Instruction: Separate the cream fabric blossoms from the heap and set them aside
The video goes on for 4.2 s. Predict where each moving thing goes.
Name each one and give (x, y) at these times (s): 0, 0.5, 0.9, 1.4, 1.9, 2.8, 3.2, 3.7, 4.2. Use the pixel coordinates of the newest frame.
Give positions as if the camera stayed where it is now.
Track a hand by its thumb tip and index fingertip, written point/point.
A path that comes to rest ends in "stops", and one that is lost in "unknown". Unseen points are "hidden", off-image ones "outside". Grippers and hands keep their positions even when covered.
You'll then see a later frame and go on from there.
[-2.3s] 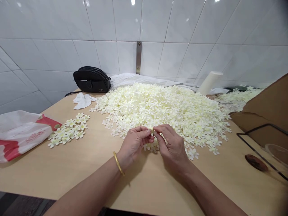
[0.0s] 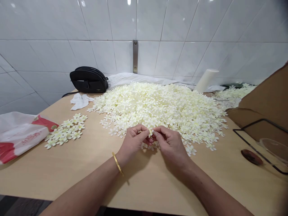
cream fabric blossom: (151, 132) (142, 128) (146, 131) (149, 130) (150, 132) (145, 131) (148, 131) (150, 134) (150, 134)
left hand: (152, 133)/(150, 137) (144, 123)/(142, 129) (148, 128)/(148, 135) (148, 128)/(149, 133) (151, 131)/(152, 138) (146, 128)/(145, 134) (149, 129)/(148, 136) (150, 135)/(154, 140) (151, 133)/(152, 138)
right hand: (156, 133)/(153, 138) (175, 120)/(173, 123) (170, 123)/(166, 124) (155, 133)/(148, 132) (155, 133)/(150, 136) (165, 126)/(159, 122) (155, 134)/(145, 132) (154, 134)/(148, 139) (155, 134)/(149, 140)

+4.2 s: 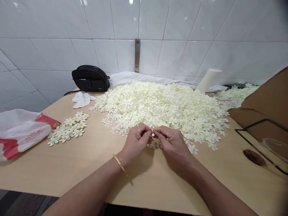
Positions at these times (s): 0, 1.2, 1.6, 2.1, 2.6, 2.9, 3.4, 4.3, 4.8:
cream fabric blossom: (152, 132) (154, 128) (146, 129) (151, 129) (152, 130) (152, 130) (153, 131) (149, 131) (147, 129)
left hand: (153, 132)/(154, 136) (149, 132)/(150, 135) (147, 129)/(146, 132) (150, 129)/(148, 133) (152, 131)/(153, 134) (153, 132)/(153, 135) (153, 132)/(154, 135) (148, 132)/(148, 135) (148, 128)/(147, 132)
right hand: (157, 133)/(151, 138) (159, 128)/(156, 133) (177, 120)/(172, 122) (160, 131)/(153, 127) (158, 132)/(151, 135) (157, 133)/(151, 136) (158, 132)/(153, 139) (170, 122)/(166, 125) (169, 125)/(162, 121)

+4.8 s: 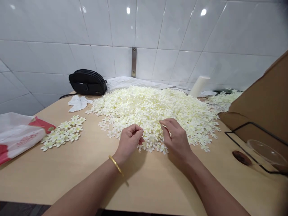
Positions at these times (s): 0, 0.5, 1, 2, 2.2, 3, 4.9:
left hand: (144, 132)/(143, 135) (147, 133)/(147, 137) (149, 136)/(148, 140) (143, 134)/(144, 136) (145, 135)/(146, 138) (147, 134)/(147, 136) (146, 131)/(143, 143)
right hand: (163, 128)/(157, 124) (152, 136)/(144, 137) (152, 136)/(148, 140) (158, 126)/(154, 126) (154, 131)/(152, 132) (157, 129)/(152, 126) (165, 125)/(162, 123)

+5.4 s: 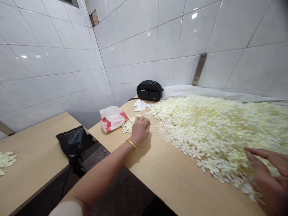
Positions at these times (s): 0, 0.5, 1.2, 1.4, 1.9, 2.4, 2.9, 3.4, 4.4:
cream fabric blossom: hidden hidden (218, 212) (217, 210) (217, 201) (221, 204) (220, 196) (227, 202) (240, 204)
left hand: (151, 125)/(151, 126) (144, 125)/(144, 128) (203, 198)/(212, 197) outside outside/(237, 212) (203, 215)/(225, 204) outside outside (252, 211)/(244, 207)

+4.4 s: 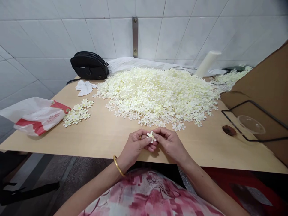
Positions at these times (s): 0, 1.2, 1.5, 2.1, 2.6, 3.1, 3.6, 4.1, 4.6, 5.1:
cream fabric blossom: (151, 137) (151, 129) (149, 128) (157, 134) (155, 133) (158, 138) (158, 134) hidden hidden hidden
left hand: (154, 138)/(153, 137) (153, 130)/(151, 129) (150, 129)/(150, 132) (155, 135)/(154, 137) (160, 136)/(160, 134) (162, 140)/(155, 148) (158, 137)/(153, 145) (157, 134)/(149, 134) (151, 103)/(149, 110) (146, 102)/(147, 104)
right hand: (153, 134)/(151, 137) (156, 132)/(150, 129) (155, 135)/(149, 129) (157, 135)/(155, 134) (159, 135)/(157, 138) (160, 140)/(157, 134) (157, 136)/(154, 129) (164, 124)/(161, 129) (157, 110)/(153, 112) (148, 108)/(143, 98)

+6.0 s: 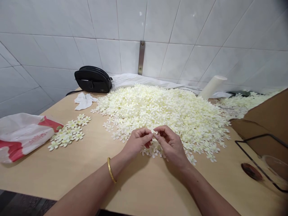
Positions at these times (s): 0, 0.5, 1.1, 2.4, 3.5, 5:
left hand: (155, 135)/(153, 137) (152, 132)/(152, 134) (150, 129)/(152, 130) (154, 134)/(153, 138) (152, 134)/(156, 140) (152, 133)/(153, 138)
right hand: (158, 135)/(156, 133) (157, 135)/(152, 132) (155, 139)/(148, 132) (160, 131)/(160, 138) (157, 138)/(155, 138) (158, 137)/(152, 138)

